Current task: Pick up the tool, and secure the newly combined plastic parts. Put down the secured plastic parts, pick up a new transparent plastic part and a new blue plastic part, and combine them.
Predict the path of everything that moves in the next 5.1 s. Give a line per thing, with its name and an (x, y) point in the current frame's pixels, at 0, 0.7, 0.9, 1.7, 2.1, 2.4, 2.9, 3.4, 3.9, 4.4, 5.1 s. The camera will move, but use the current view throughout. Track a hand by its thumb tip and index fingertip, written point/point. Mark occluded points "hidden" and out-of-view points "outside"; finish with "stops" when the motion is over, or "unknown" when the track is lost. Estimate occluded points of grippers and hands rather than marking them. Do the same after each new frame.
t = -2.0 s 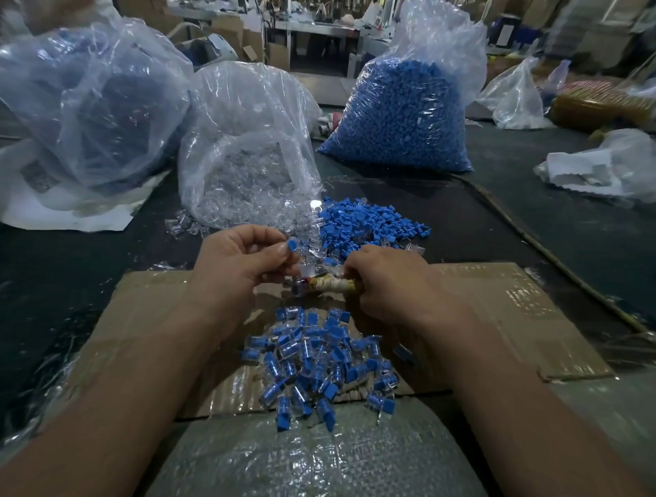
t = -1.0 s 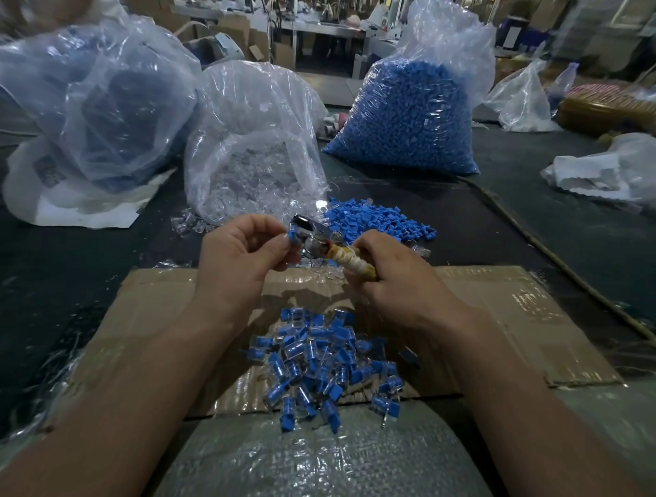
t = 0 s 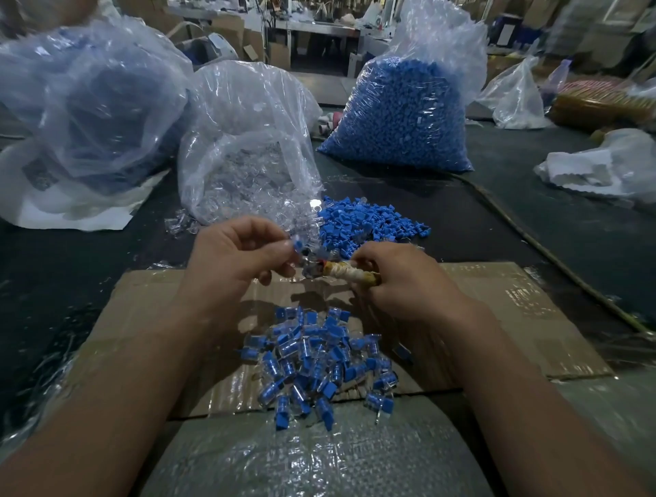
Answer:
metal pliers with taped handles: (328, 268) (329, 291) stops
small blue plastic part: hidden hidden hidden hidden hidden hidden (366, 241) (341, 241) (316, 262) (315, 263) (318, 257)
left hand: (291, 251)/(289, 243) (314, 266)/(315, 275) (310, 258)/(312, 265) (315, 258)/(314, 252) (304, 260)/(302, 254) (304, 261)/(302, 255) (304, 262)/(302, 256) (304, 259)/(302, 256) (306, 264)/(308, 258) (312, 266)/(312, 257) (311, 267)/(318, 261)
right hand: (353, 283)/(345, 266) (345, 256)/(340, 248) (335, 252)/(331, 244) (312, 262)/(312, 253) (363, 231)/(359, 227) (341, 251)/(343, 247) (361, 235)/(360, 238) (332, 248)/(331, 237) (307, 269)/(305, 257) (307, 275)/(304, 255) (316, 264)/(309, 243)

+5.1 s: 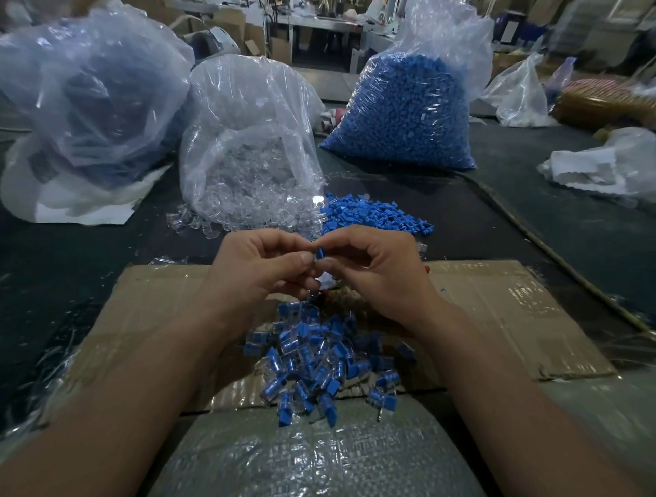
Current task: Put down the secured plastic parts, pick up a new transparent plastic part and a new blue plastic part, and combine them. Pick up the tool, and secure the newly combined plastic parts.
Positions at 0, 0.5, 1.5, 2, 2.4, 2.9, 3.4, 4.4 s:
metal pliers with taped handles: (329, 286) (329, 286) (329, 286) (329, 286) (329, 286) (335, 290) (330, 280) (331, 249)
small transparent plastic part: (315, 254) (313, 258) (313, 257) (316, 258) (312, 257) (302, 246) (297, 242) (292, 234)
small blue plastic part: (320, 253) (318, 261) (320, 255) (321, 260) (314, 260) (304, 248) (299, 244) (293, 235)
left hand: (312, 263)/(319, 257) (316, 265)/(319, 260) (309, 264)/(316, 254) (313, 269)/(321, 261) (308, 264)/(311, 258) (295, 253)/(300, 249) (290, 248)/(294, 242) (287, 239)/(293, 235)
right hand: (318, 260)/(311, 239) (315, 268)/(312, 249) (318, 263)/(315, 238) (318, 267)/(313, 243) (313, 271)/(312, 243) (367, 320)/(350, 265) (357, 280)/(351, 272) (337, 267)/(345, 256)

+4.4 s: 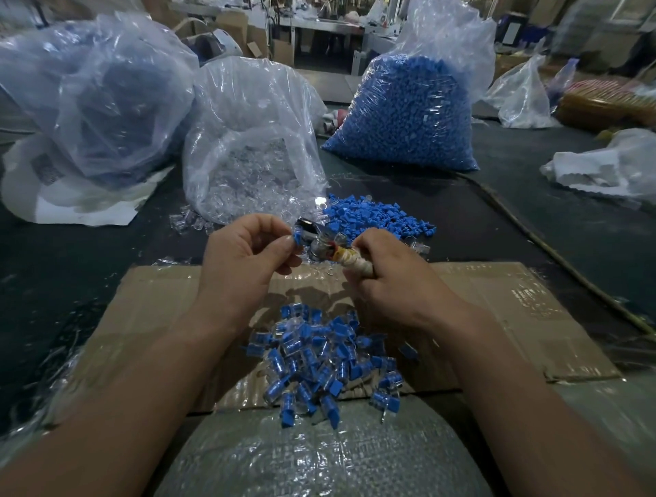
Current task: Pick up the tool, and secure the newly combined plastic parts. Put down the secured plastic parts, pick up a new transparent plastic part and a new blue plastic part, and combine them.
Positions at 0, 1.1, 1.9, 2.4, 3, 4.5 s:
metal pliers with taped handles: (334, 251) (335, 273) (337, 292) stops
small transparent plastic part: hidden hidden hidden hidden (281, 246) (316, 249)
left hand: (291, 241)/(297, 236) (300, 251)/(292, 243) (289, 252)/(294, 247) (297, 247)/(297, 242) (275, 244)/(280, 239) (310, 253)/(313, 245)
right hand: (340, 268)/(349, 257) (353, 288)/(344, 266) (344, 280)/(344, 268) (349, 272)/(346, 266) (352, 260)/(349, 256) (318, 253)/(320, 237)

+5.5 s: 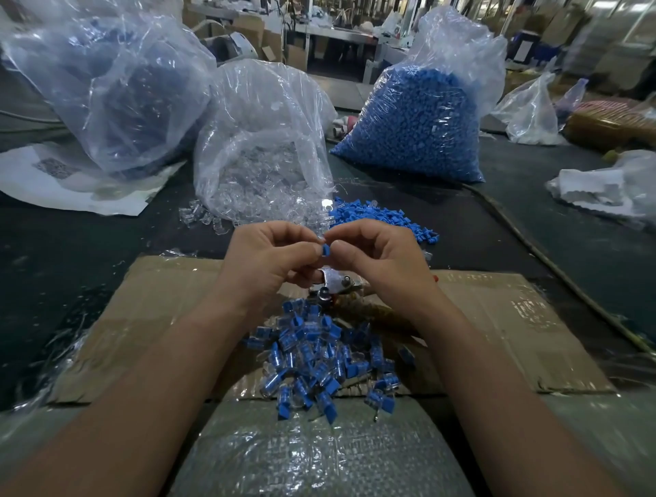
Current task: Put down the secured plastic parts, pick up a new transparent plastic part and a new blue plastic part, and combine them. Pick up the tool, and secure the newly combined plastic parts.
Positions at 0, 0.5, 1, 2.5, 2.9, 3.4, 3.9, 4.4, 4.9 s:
metal pliers with taped handles: (337, 289) (337, 289) (337, 289) (346, 263) (354, 225) (343, 239) (341, 245) (338, 249) (337, 249)
small transparent plastic part: (321, 249) (324, 252) (323, 252) (302, 234) (302, 228) (305, 227) (306, 230) stops
small blue plastic part: (326, 250) (328, 253) (327, 252) (304, 235) (303, 230) (304, 228) (305, 231) stops
left hand: (322, 251)/(321, 249) (324, 255)/(323, 253) (320, 257)/(322, 252) (299, 240)/(299, 234) (297, 235)/(299, 229) (300, 234)/(303, 228) (299, 236)/(303, 229) (295, 236)/(301, 233) (294, 236)/(300, 234)
right hand: (328, 249)/(319, 239) (329, 250)/(320, 245) (321, 265)/(317, 228) (372, 275)/(363, 267) (363, 244)/(366, 239) (351, 255)/(347, 231) (349, 256)/(357, 252) (346, 268)/(347, 264) (345, 268)/(346, 262)

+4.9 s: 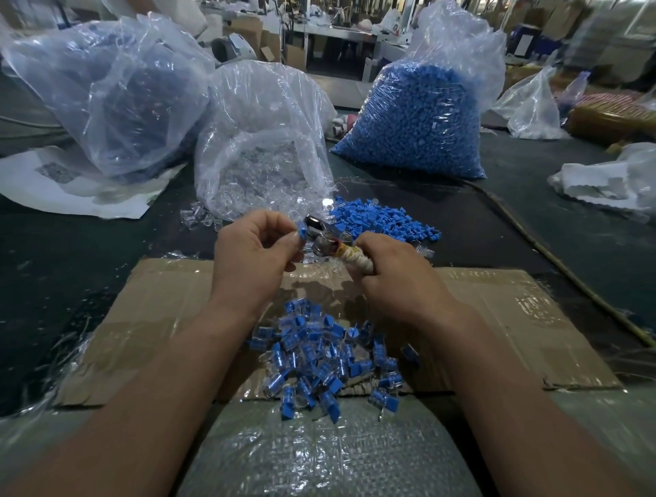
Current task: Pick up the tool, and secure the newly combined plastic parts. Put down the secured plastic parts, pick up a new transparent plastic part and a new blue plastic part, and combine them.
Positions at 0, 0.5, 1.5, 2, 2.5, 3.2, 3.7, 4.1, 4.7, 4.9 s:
metal pliers with taped handles: (338, 248) (346, 275) (343, 291) stops
small transparent plastic part: (303, 233) (319, 253) hidden hidden hidden hidden hidden hidden hidden hidden
small blue plastic part: (302, 234) (321, 257) hidden hidden hidden hidden hidden hidden hidden hidden
small transparent plastic part: hidden hidden hidden hidden (296, 248) (321, 246) (309, 248) (312, 241) (316, 243) (320, 246)
left hand: (296, 235)/(301, 233) (311, 258)/(316, 255) (308, 259)/(319, 229) (309, 262)/(317, 257) (293, 249)/(305, 235) (323, 254)/(326, 228) (306, 261)/(320, 236) (311, 252)/(320, 226) (313, 252)/(324, 232) (315, 253)/(326, 235)
right hand: (347, 267)/(348, 261) (366, 290)/(355, 273) (345, 283)/(351, 273) (344, 284)/(352, 273) (347, 278)/(354, 272) (361, 243)/(364, 228) (367, 253)/(362, 245) (351, 247)/(352, 229) (365, 229)/(361, 221) (360, 235)/(367, 227)

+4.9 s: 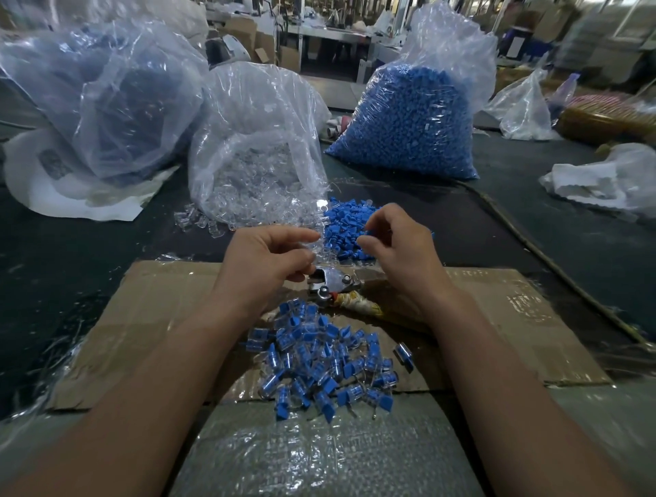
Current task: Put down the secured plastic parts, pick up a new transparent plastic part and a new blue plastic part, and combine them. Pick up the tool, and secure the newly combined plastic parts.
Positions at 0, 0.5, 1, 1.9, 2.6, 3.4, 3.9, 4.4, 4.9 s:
metal pliers with taped handles: (338, 292) (338, 292) (338, 292) (338, 292) (338, 292) (338, 291) (340, 280) (351, 230) (338, 243)
small transparent plastic part: (315, 247) (318, 250) (320, 249) (325, 260) (325, 260) (302, 238) (302, 236) (299, 228) (304, 230)
small blue plastic part: (364, 233) (328, 244) (325, 248) (330, 262) (330, 261) (304, 239) (303, 238) (300, 231) (304, 232)
left hand: (310, 254)/(320, 236) (317, 256)/(314, 248) (321, 257)/(318, 248) (322, 269)/(325, 261) (327, 268)/(325, 258) (297, 241)/(298, 238) (296, 244)/(297, 238) (295, 238)/(297, 232) (299, 236)/(301, 229)
right hand: (355, 236)/(362, 227) (324, 252)/(326, 238) (320, 254)/(325, 238) (321, 272)/(318, 246) (323, 270)/(322, 242) (370, 326)/(353, 274) (373, 287)/(362, 279) (355, 249)/(363, 236) (345, 260)/(347, 244)

